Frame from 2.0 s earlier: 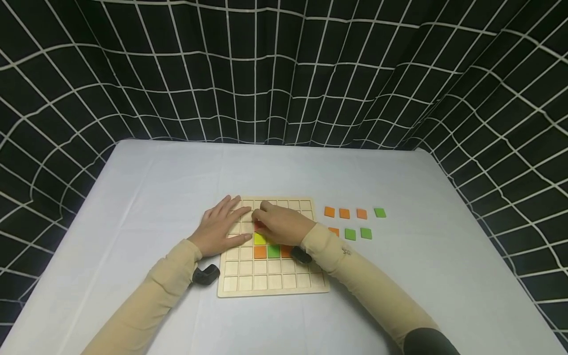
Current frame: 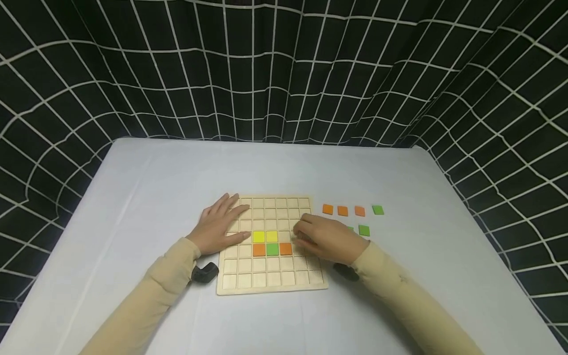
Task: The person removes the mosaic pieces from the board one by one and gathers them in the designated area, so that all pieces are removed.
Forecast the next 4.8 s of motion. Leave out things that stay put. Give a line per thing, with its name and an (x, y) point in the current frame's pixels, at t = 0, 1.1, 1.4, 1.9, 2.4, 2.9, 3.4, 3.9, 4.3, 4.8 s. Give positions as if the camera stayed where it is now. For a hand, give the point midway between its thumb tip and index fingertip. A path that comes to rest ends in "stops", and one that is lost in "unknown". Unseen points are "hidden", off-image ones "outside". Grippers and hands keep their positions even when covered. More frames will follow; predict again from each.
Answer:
yellow square tile: (272, 237) (270, 236) (272, 235) (318, 232) (354, 249) stops
yellow square tile: (258, 237) (258, 237) (258, 237) (258, 237) (258, 237) (258, 237) (258, 237) (257, 238) (260, 236) (344, 239)
right hand: (301, 241) (272, 238) (273, 238) (320, 235) (359, 253) (349, 249) (276, 237) (260, 240) (264, 236) (347, 243)

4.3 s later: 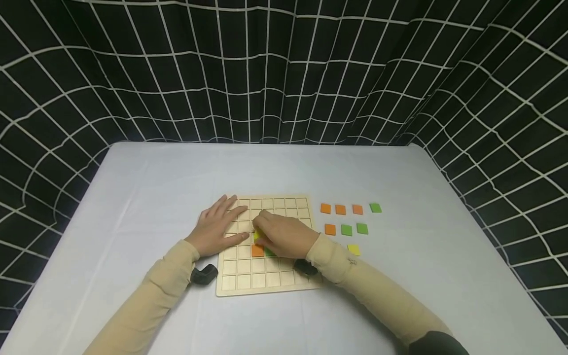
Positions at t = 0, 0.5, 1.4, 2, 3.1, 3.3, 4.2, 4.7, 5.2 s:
yellow square tile: (257, 236) (341, 237) (357, 242) (368, 246) stops
orange square tile: (284, 249) (284, 249) (284, 249) (282, 249) (337, 260) (342, 273) hidden hidden hidden
green square tile: (268, 252) (268, 252) (268, 252) (268, 252) (268, 252) (268, 252) (268, 249) (269, 248) (320, 250)
right hand: (262, 236) (345, 241) (338, 242) (289, 249) (342, 263) (350, 277) (273, 253) (274, 250) (323, 255)

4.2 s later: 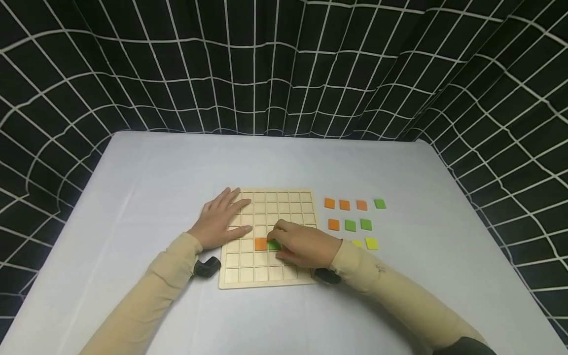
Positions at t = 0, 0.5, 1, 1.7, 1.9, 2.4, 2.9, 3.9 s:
green square tile: (272, 245) (273, 244) (324, 247) (362, 267) hidden hidden hidden (363, 268)
orange square tile: (260, 244) (260, 244) (260, 244) (260, 244) (260, 244) (260, 244) (259, 246) (367, 258)
right hand: (277, 249) (278, 246) (327, 252) (370, 272) (363, 269) (281, 245) (263, 246) (372, 262)

